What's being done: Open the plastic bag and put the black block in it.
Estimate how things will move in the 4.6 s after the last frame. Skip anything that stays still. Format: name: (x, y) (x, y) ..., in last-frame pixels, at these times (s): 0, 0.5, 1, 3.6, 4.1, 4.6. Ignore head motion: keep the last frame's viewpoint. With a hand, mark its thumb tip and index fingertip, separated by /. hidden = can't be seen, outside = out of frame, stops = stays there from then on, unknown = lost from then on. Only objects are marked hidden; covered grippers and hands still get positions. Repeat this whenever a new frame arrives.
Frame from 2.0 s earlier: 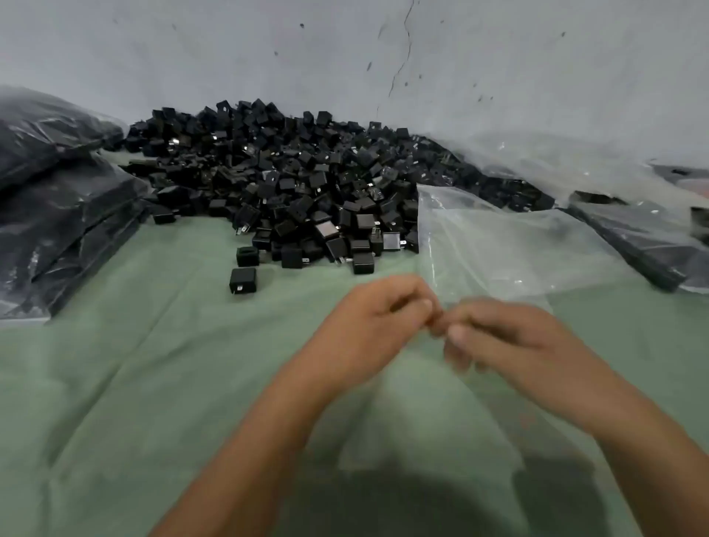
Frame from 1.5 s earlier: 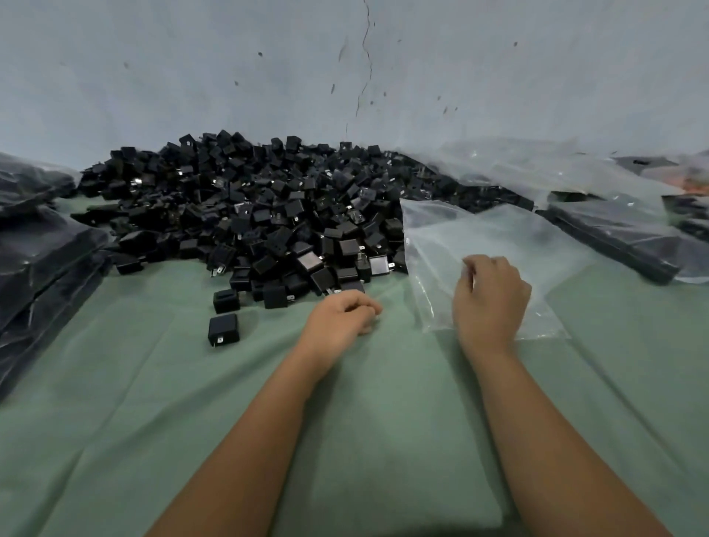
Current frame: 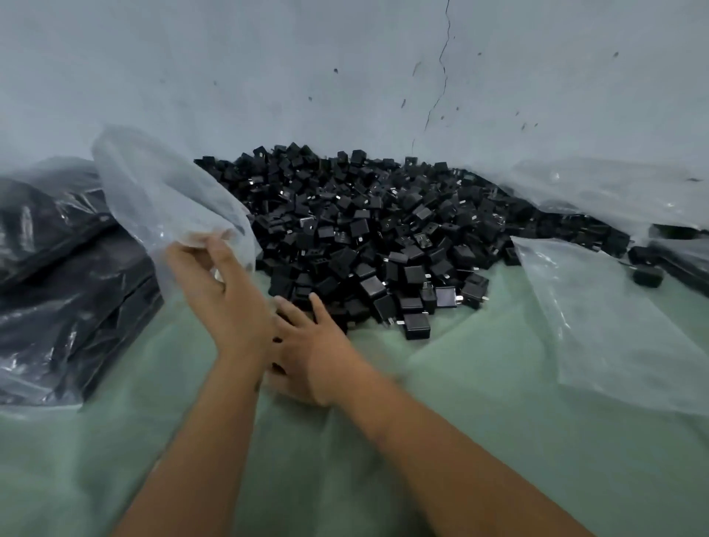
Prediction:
clear plastic zip bag: (172, 205) (260, 239) (389, 284) (446, 388) (372, 359) (352, 346)
black charger block: hidden hidden (471, 301) hidden (271, 339) (271, 339)
black charger block: hidden hidden hidden hidden (498, 331) (483, 325)
left hand: (205, 243)/(210, 237) (268, 277)/(277, 279) (390, 346)/(382, 329) (453, 348)/(469, 338) (361, 332)/(350, 305) (461, 352)/(436, 356)
right hand: (263, 369)/(250, 331) (371, 292)/(364, 269) (465, 308)/(472, 283) unknown

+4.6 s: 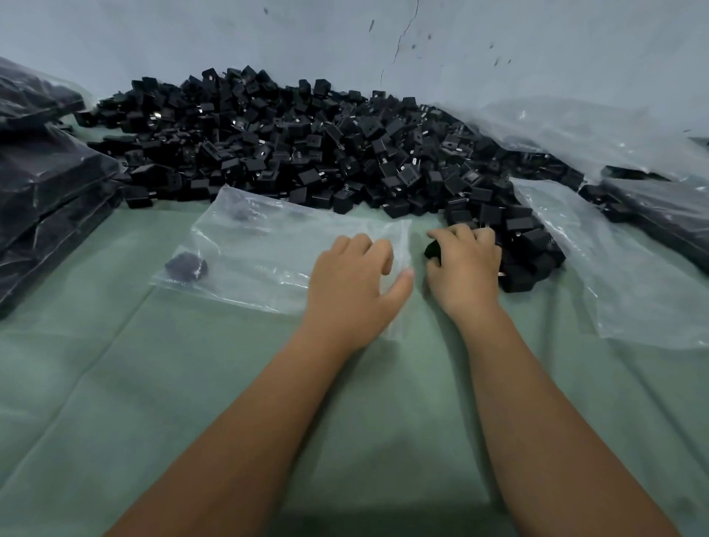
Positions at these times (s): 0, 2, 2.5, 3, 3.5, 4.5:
clear plastic zip bag: (288, 255) (307, 265) (300, 268) (291, 253) (305, 260) (298, 255)
black charger block: (433, 251) hidden hidden (224, 246) stops
black charger block: hidden hidden hidden hidden (461, 241) (379, 263)
left hand: (406, 270)/(382, 275) (408, 261)/(417, 256) (404, 254)/(399, 267) (361, 240)/(357, 265) (362, 260)/(361, 277) (352, 233)/(352, 257)

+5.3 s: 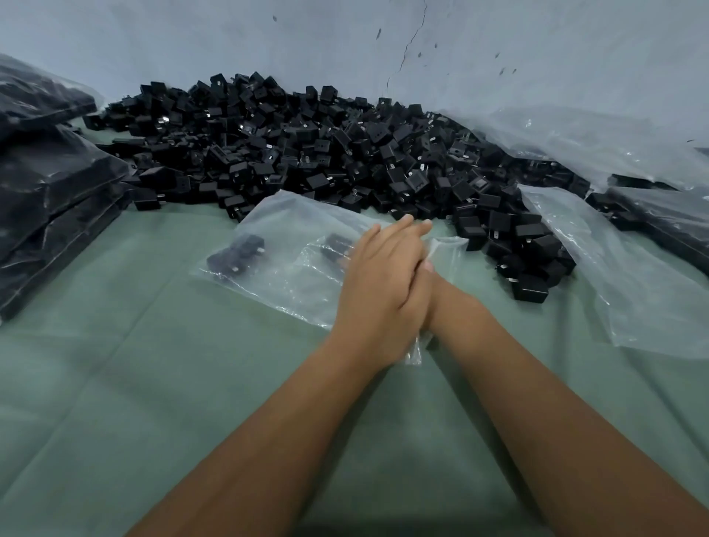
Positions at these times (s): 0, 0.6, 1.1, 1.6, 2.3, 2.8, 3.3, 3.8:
clear plastic zip bag: (327, 271) (323, 274) (308, 264) (315, 268) (316, 268) (306, 264) stops
black charger block: (337, 248) (296, 240) (261, 234) stops
black charger block: hidden hidden hidden (466, 238) (465, 253) (408, 245) (395, 276) (393, 275)
left hand: (417, 259)/(428, 237) (415, 253)/(427, 246) (371, 242)/(373, 242) (368, 261)/(364, 285) (366, 259)/(363, 282) (356, 249)/(357, 273) stops

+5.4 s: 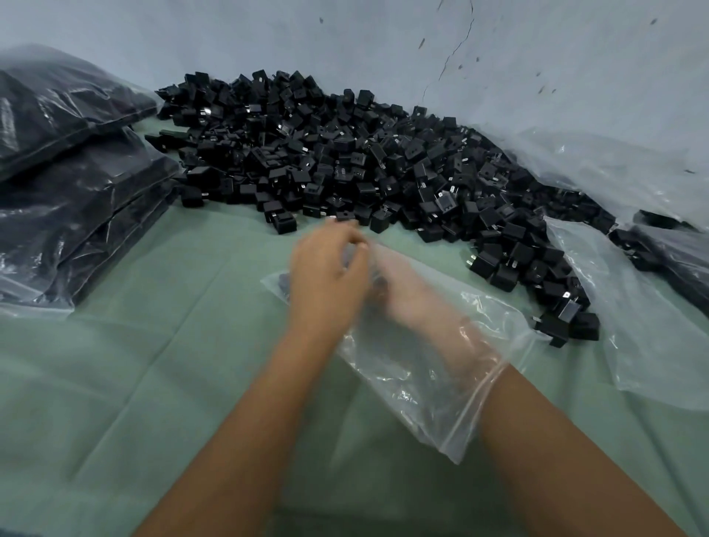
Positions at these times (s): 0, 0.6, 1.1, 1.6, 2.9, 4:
clear plastic zip bag: (410, 343) (407, 344) (408, 348) (398, 353) (342, 298) (347, 301)
black charger block: (366, 266) (355, 264) (356, 272) hidden (286, 256) (286, 256)
left hand: (361, 246)/(373, 252) (262, 251)/(279, 246) (309, 268)/(306, 262) (322, 250)/(337, 234) (331, 277)/(330, 255) (353, 271)/(352, 259)
right hand: (363, 279)/(352, 264) (358, 280)/(338, 257) (353, 279)/(340, 258) (374, 285)/(370, 256) (522, 312)/(518, 297) (481, 297)/(503, 274)

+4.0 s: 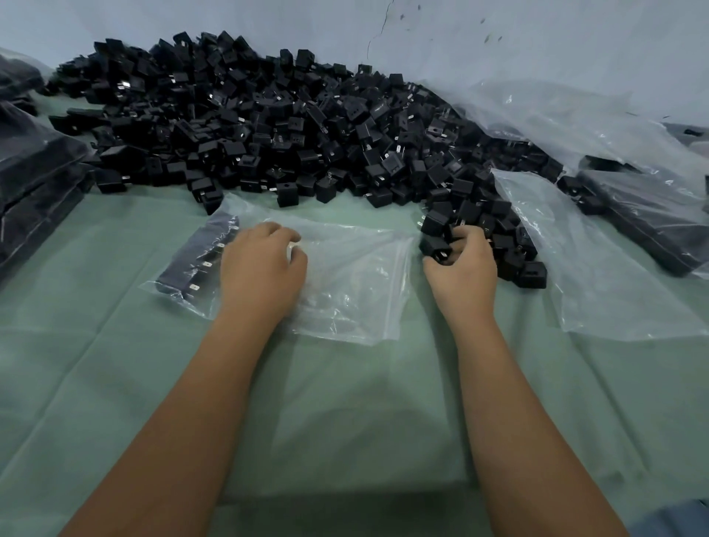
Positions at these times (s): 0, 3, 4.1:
clear plastic zip bag: (294, 277) (331, 314) (323, 369)
black charger block: (202, 247) (202, 247) (318, 241)
black charger block: (435, 248) (297, 221) hidden
left hand: (294, 244)/(294, 231) (347, 256)/(347, 233) (322, 279)/(315, 233)
right hand: (431, 257)/(452, 230) (362, 308)/(342, 296) (340, 254)/(331, 252)

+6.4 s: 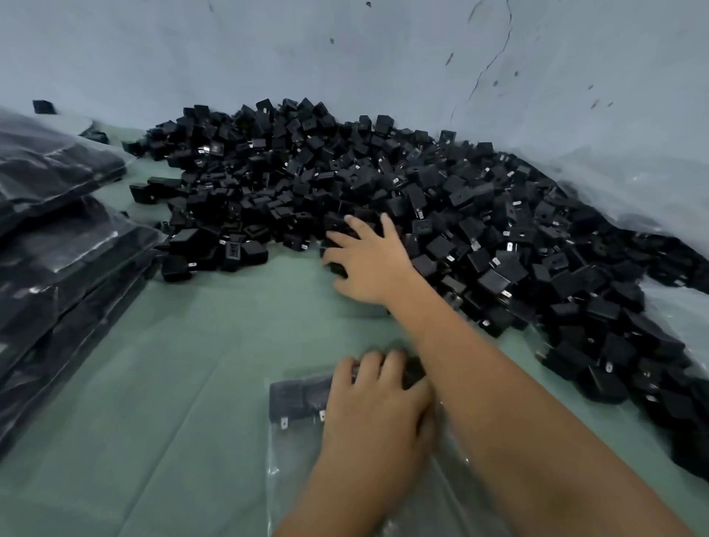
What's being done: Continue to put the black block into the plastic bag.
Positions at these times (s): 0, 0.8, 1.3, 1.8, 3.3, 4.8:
clear plastic zip bag: (366, 465) outside (415, 433) (426, 415) (444, 444) (426, 399)
black charger block: (286, 401) (296, 390) (351, 301) (356, 287) stops
black charger block: (319, 395) (357, 331) (375, 300) (380, 289) stops
black charger block: hidden (584, 404) (584, 404) hidden (411, 457) (395, 463)
left hand: (421, 397)/(422, 378) (421, 383)/(412, 365) (386, 372)/(385, 327) (433, 381)/(436, 345) (413, 466)/(437, 478) (332, 405)/(343, 370)
right hand: (332, 277)/(320, 256) (436, 415)/(410, 373) (441, 359)/(432, 320) (549, 372)/(552, 345) (439, 467)/(418, 449) (399, 464)/(392, 478)

